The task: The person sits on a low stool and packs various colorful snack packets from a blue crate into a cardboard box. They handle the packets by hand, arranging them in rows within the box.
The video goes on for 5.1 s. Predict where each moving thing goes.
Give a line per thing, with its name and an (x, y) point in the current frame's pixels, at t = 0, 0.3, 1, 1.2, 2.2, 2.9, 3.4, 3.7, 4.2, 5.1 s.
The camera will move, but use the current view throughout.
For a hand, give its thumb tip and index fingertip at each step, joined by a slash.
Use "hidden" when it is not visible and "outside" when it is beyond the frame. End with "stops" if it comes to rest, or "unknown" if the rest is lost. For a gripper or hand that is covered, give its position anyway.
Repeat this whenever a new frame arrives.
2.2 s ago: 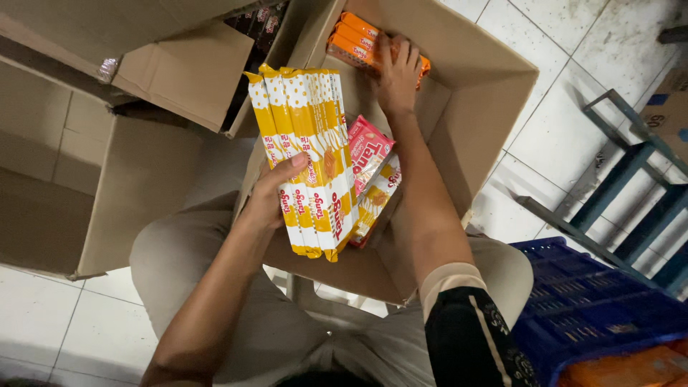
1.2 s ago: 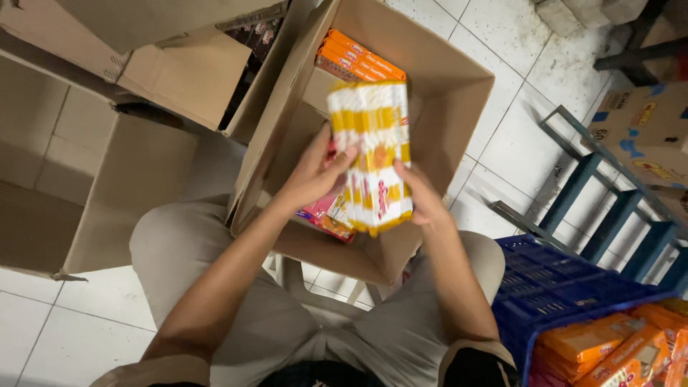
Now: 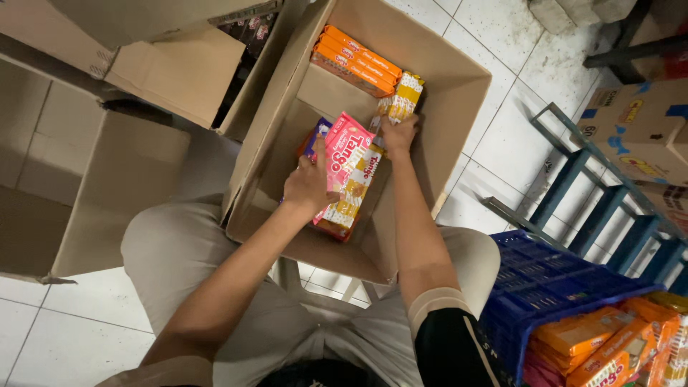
stack of pink Tango packets: (343, 159) (342, 161) (354, 142) (370, 146) (428, 112) (421, 116) (417, 116) (416, 117) (412, 112) (414, 119)
stack of purple Tango packets: (316, 140) (316, 140) (316, 140) (316, 140) (316, 140) (316, 140) (316, 140) (316, 140) (316, 140) (314, 158)
left hand: (341, 203)/(317, 145) (346, 203)/(317, 145) (360, 195)/(325, 129) (375, 198)/(340, 135) (349, 229)/(352, 188) (349, 227)/(350, 189) (347, 222)/(346, 190) (347, 223)/(346, 191) (347, 224)/(346, 191) (328, 183)/(300, 147)
right hand: (380, 114)/(406, 114) (375, 122)/(402, 114) (378, 141)/(394, 139) (363, 156)/(393, 143) (410, 109)/(450, 81) (407, 113)/(445, 87) (406, 117)/(436, 97) (405, 109)/(433, 92) (397, 106)/(430, 90) (365, 140)/(402, 138)

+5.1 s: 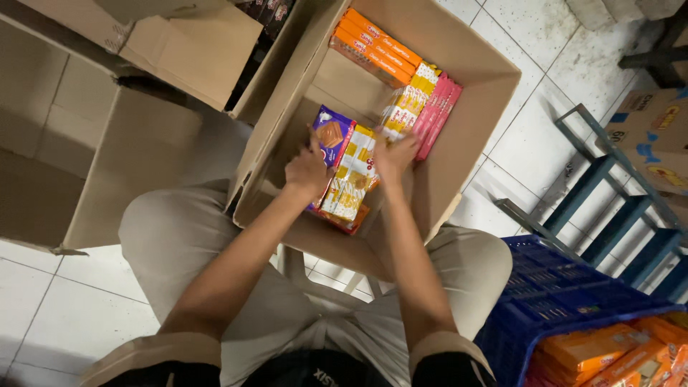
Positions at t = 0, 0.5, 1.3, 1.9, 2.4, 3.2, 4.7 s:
stack of yellow-white Tango packets: (351, 174) (354, 187) (369, 141) (383, 180) (346, 77) (343, 72) (343, 69)
stack of purple Tango packets: (325, 151) (322, 177) (311, 191) (311, 191) (318, 174) (318, 163) (320, 170)
left hand: (337, 177)/(312, 137) (339, 200)/(312, 168) (391, 173)/(366, 136) (371, 152)/(369, 133) (351, 197)/(331, 148) (347, 198)/(331, 149) (347, 192)/(337, 155)
right hand: (378, 134)/(417, 135) (348, 183)/(366, 175) (366, 167)/(401, 148) (395, 184)/(391, 151) (355, 105)/(364, 63) (344, 97)/(359, 61) (345, 94)/(347, 52)

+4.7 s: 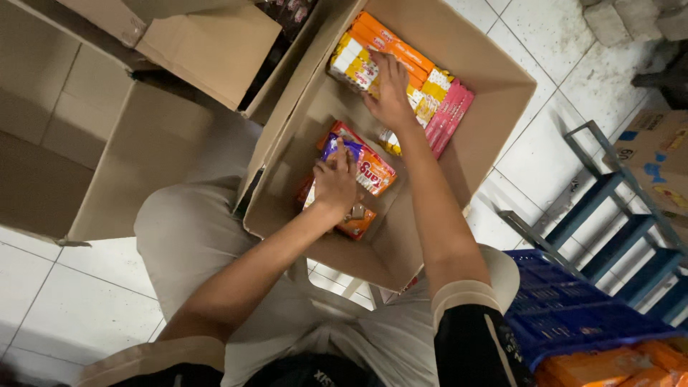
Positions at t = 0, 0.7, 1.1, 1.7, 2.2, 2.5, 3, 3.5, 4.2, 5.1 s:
stack of yellow-white Tango packets: (368, 73) (385, 84) (382, 96) (381, 91) (372, 86) (373, 84) (377, 79) (389, 72) (366, 104) (366, 104)
stack of purple Tango packets: (333, 172) (337, 175) (331, 187) (338, 187) (338, 187) (338, 187) (338, 187) (338, 187) (338, 187) (365, 167)
left hand: (359, 195)/(350, 157) (363, 190)/(351, 154) (371, 166)/(354, 149) (325, 118)/(299, 81) (293, 119)/(293, 125) (293, 122)/(292, 126) (296, 126)/(295, 128) (298, 126)/(295, 125) (299, 129)/(296, 119) (346, 203)/(339, 157)
right hand: (364, 97)/(369, 54) (354, 105)/(368, 62) (348, 113)/(365, 72) (351, 109)/(370, 63) (362, 107)/(375, 69) (363, 105)/(370, 61) (382, 90)/(367, 54) (403, 95)/(390, 58) (366, 116)/(402, 93) (384, 180)/(388, 169)

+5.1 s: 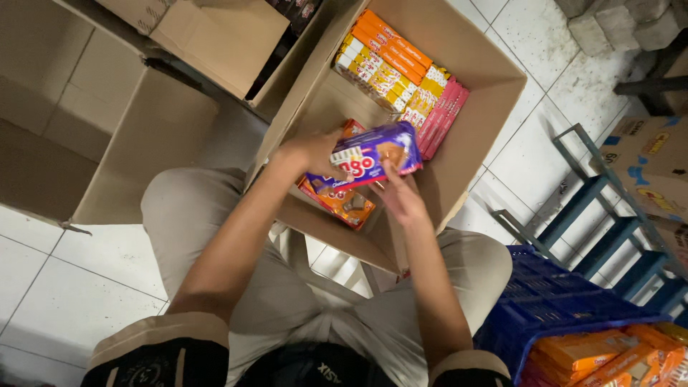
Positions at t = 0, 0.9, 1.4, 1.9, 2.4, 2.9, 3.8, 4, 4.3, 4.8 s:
stack of purple Tango packets: (365, 158) (398, 172) (382, 101) (362, 94) (348, 96) (345, 99) (353, 91) (331, 96) stops
stack of orange Tango packets: (353, 130) (353, 130) (353, 130) (353, 130) (353, 130) (353, 130) (353, 130) (353, 130) (354, 166) (340, 179)
left hand: (348, 189)/(341, 147) (384, 155)/(370, 110) (348, 190)/(360, 179) (356, 183)/(366, 175) (352, 192)/(351, 186) (353, 190)/(353, 187) (355, 191)/(358, 184) (350, 202)/(347, 194) (345, 215)/(344, 203) (349, 218)/(342, 217)
right hand: (384, 169)/(387, 162) (399, 198)/(416, 166) (379, 136)/(405, 109) (357, 125)/(382, 97) (353, 129)/(368, 94) (359, 121)/(357, 86) (358, 127)/(367, 95) (364, 158)/(380, 147) (354, 181)/(367, 155) (345, 192)/(358, 158)

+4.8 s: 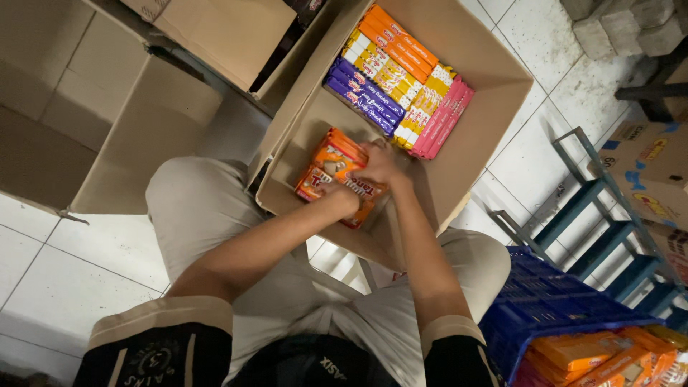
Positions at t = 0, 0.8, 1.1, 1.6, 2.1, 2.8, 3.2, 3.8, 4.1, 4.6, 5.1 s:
stack of orange Tango packets: (354, 162) (357, 112) (406, 112) (381, 141) (349, 139) (344, 110) (353, 114) stops
stack of orange Tango packets: (333, 196) (333, 196) (333, 196) (333, 196) (333, 196) (333, 196) (333, 196) (328, 193) (329, 184) (382, 153) (382, 132)
left hand: (350, 209)/(343, 208) (354, 177)/(342, 165) (377, 145)/(365, 88) (379, 132)/(377, 96) (340, 156)/(335, 126) (344, 144)/(331, 122) (347, 97)/(339, 76) (356, 127)/(328, 116) (350, 120)/(324, 114) (382, 112)/(369, 84) (363, 146)/(345, 127)
right hand: (347, 183)/(361, 150) (353, 138)/(378, 115) (414, 135)/(405, 120) (431, 171)/(458, 131) (352, 173)/(364, 142) (342, 130)/(347, 97) (338, 150)/(357, 117) (326, 215)/(349, 177) (333, 208)/(346, 175) (376, 173)/(386, 146) (380, 155)/(390, 137)

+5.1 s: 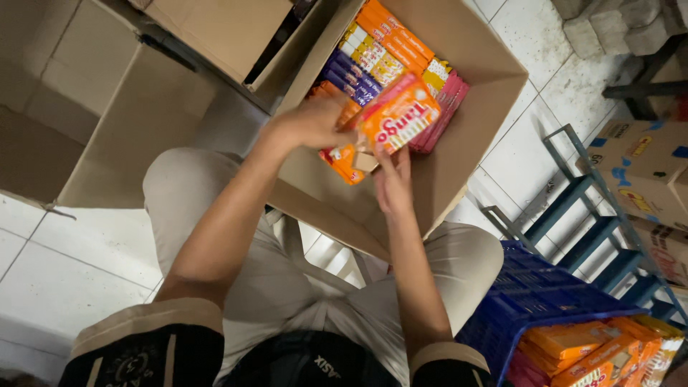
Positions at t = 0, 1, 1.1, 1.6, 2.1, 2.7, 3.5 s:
open cardboard box: (386, 117) (386, 117) (386, 117) (386, 117) (384, 122) (386, 131) (402, 139)
stack of orange Tango packets: (382, 129) (339, 139) (340, 139) (343, 137) (341, 136) (331, 131) (331, 131)
left hand: (363, 143)/(345, 124) (349, 93)/(333, 77) (350, 92)/(333, 79) (346, 86)/(327, 66) (342, 106)/(323, 79) (324, 100)/(323, 81) (336, 128)/(339, 100)
right hand: (379, 152)/(388, 134) (321, 166)/(342, 119) (322, 173)/(353, 116) (344, 166)/(355, 130) (338, 160)/(350, 127) (417, 249)/(449, 215) outside

